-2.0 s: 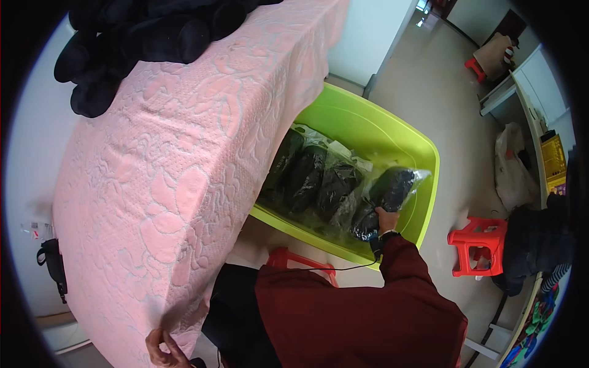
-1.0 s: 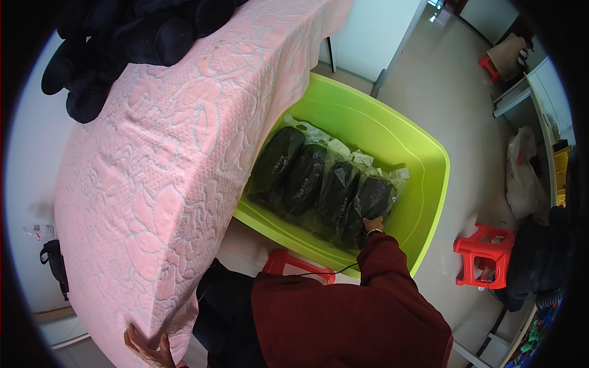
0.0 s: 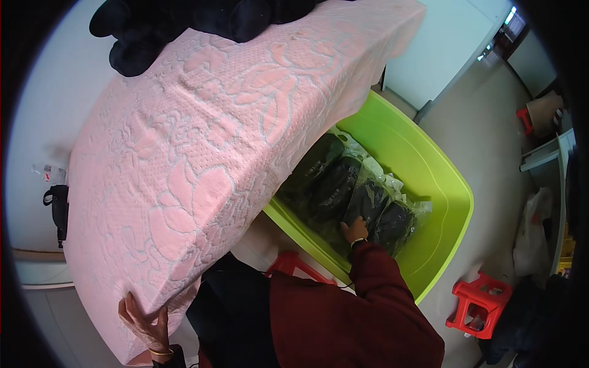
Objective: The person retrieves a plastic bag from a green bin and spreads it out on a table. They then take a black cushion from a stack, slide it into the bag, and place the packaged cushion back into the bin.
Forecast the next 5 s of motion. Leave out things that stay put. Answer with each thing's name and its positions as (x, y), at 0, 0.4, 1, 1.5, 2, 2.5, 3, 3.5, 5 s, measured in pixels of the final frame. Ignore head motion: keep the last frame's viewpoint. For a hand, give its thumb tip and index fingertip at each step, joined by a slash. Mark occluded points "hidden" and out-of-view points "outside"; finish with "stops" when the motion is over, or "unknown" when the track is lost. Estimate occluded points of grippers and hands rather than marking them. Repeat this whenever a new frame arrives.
left hand: (161, 306)/(127, 293) (160, 306)/(128, 291) (160, 307)/(129, 293) (158, 306)/(128, 291) (159, 303)/(128, 290) (160, 302)/(127, 288) (168, 300)/(136, 283) (156, 316)/(129, 309) (227, 316)/(227, 313)
right hand: (345, 224)/(358, 216) (343, 233)/(343, 229) (342, 230)/(344, 232) (347, 223)/(348, 226) (352, 211)/(358, 205) (361, 235)/(372, 233) (344, 178)/(354, 164) (206, 254)/(176, 234) (151, 307)/(127, 312)

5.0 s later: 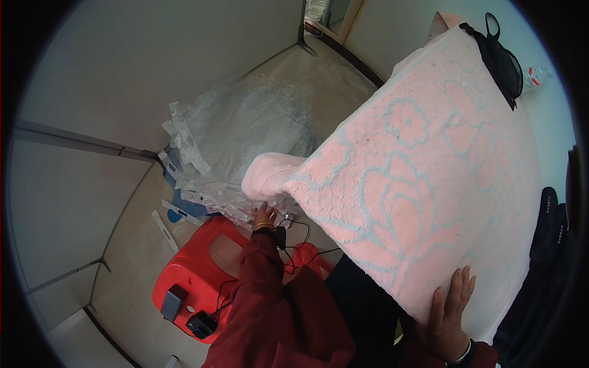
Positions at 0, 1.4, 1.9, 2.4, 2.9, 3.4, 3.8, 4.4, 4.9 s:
clear plastic bag with white handle strip: hidden (184, 225) outside (501, 255) (477, 292) (479, 290) (478, 279) (472, 264) (471, 257)
left hand: (265, 202)/(265, 196) (198, 210)/(198, 209) outside (384, 309)/(404, 296) (417, 323)/(433, 305) (430, 297)/(431, 294) (413, 280)/(412, 275) (432, 331)/(442, 335) (425, 326)/(457, 284)
right hand: (428, 312)/(440, 288) (413, 302)/(425, 268) outside/(418, 362) (486, 307)/(487, 295) (502, 304)/(511, 296) (435, 346)/(459, 334) (445, 333)/(471, 320) (441, 332)/(460, 319) (434, 333)/(467, 312)

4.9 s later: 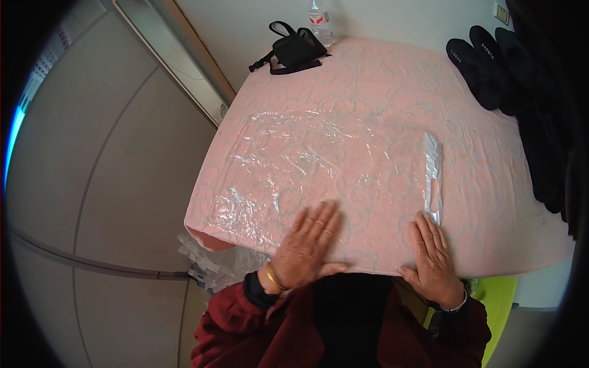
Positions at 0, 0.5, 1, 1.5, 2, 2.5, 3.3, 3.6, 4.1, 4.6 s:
clear plastic bag with white handle strip: (327, 186) (333, 190) (332, 194) (336, 191) (344, 197) (337, 192) (342, 196) (371, 180) (370, 179) (360, 208)
left hand: (348, 265)/(337, 212) (258, 229)/(235, 195) (391, 269)/(389, 219) (261, 221)/(238, 186) (246, 216)/(225, 178) (370, 254)/(370, 197) (260, 182)/(242, 151) (388, 193)/(378, 146) (312, 195)/(300, 147) (252, 221)/(245, 175)
right hand: (403, 269)/(415, 224) (409, 272)/(421, 232) (400, 255)/(408, 214) (402, 269)/(420, 215) (426, 245)/(444, 199) (392, 241)/(403, 192) (430, 218)/(432, 196) (410, 176)/(409, 148) (425, 174)/(434, 142) (419, 226)/(429, 193)

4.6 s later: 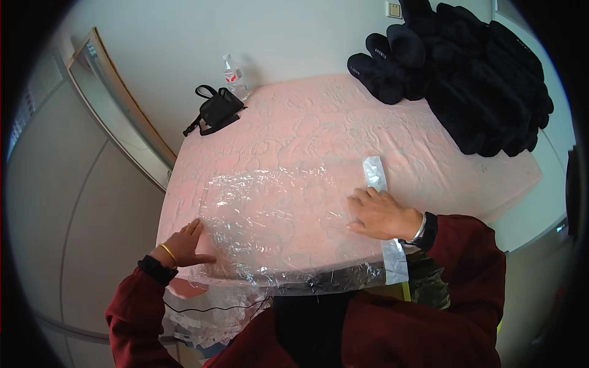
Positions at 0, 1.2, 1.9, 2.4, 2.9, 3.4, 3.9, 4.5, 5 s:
clear plastic bag with white handle strip: (296, 225) (295, 230) (295, 221) (272, 147) (285, 204) (289, 211) (283, 209) (288, 210) (282, 212)
left hand: (213, 259)/(200, 223) (226, 212)/(208, 190) (219, 194)/(211, 187) (123, 193)/(120, 195) (211, 263)/(209, 257) (350, 269)/(331, 222) (304, 270)/(283, 228) (211, 258)/(193, 240) (314, 286)/(298, 246)
right hand: (353, 224)/(355, 195) (364, 193)/(367, 164) (374, 169)/(374, 167) (435, 142)/(434, 134) (399, 225)/(390, 222) (359, 232)/(350, 213) (356, 255)/(355, 213) (384, 246)/(389, 207) (369, 268)/(362, 238)

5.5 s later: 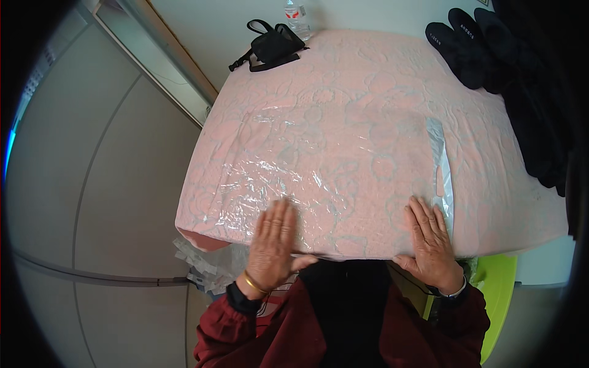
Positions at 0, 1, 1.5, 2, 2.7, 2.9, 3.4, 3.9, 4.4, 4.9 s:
clear plastic bag with white handle strip: (336, 177) (338, 189) (345, 187) (343, 202) (344, 199) (347, 199) (346, 199) (347, 198) (346, 198) (350, 205)
left hand: (320, 261)/(296, 208) (382, 268)/(384, 217) (283, 254)/(262, 191) (268, 263)/(235, 216) (332, 253)/(310, 203) (286, 232)/(260, 188) (264, 224)/(237, 193) (368, 264)/(354, 212) (265, 229)/(233, 190) (338, 266)/(324, 201)
right hand: (398, 255)/(409, 209) (383, 260)/(392, 212) (412, 263)/(428, 200) (416, 280)/(439, 225) (393, 265)/(411, 209) (408, 264)/(429, 202) (406, 265)/(437, 206) (384, 269)/(403, 205) (413, 267)/(442, 203) (416, 263)/(435, 198)

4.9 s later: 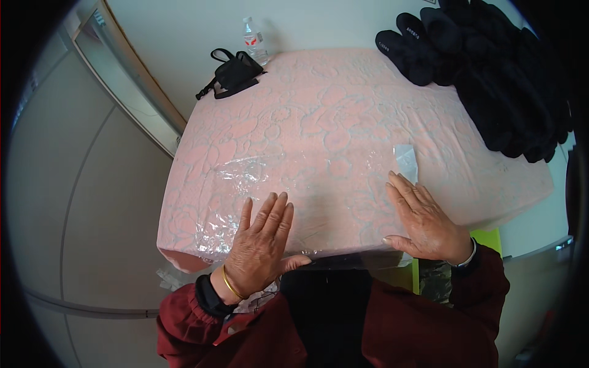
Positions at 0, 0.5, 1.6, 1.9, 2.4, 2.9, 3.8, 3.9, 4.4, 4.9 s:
clear plastic bag with white handle strip: (311, 204) (307, 207) (320, 201) (320, 205) (323, 204) (361, 147) (347, 161) (344, 166) (327, 174) (328, 172)
left hand: (309, 263)/(286, 205) (336, 249)/(334, 193) (257, 241)/(252, 217) (292, 280)/(307, 268) (283, 251)/(283, 243) (300, 263)/(295, 252) (272, 224)/(272, 202) (260, 231)/(264, 214) (256, 272)/(252, 245) (332, 264)/(307, 213)
right hand: (385, 249)/(391, 186) (369, 232)/(363, 180) (400, 177)/(399, 147) (407, 173)/(407, 153) (420, 165)/(419, 160) (444, 173)/(440, 179) (409, 225)/(410, 226) (408, 225)/(411, 225) (404, 233)/(413, 225) (327, 271)/(335, 214)

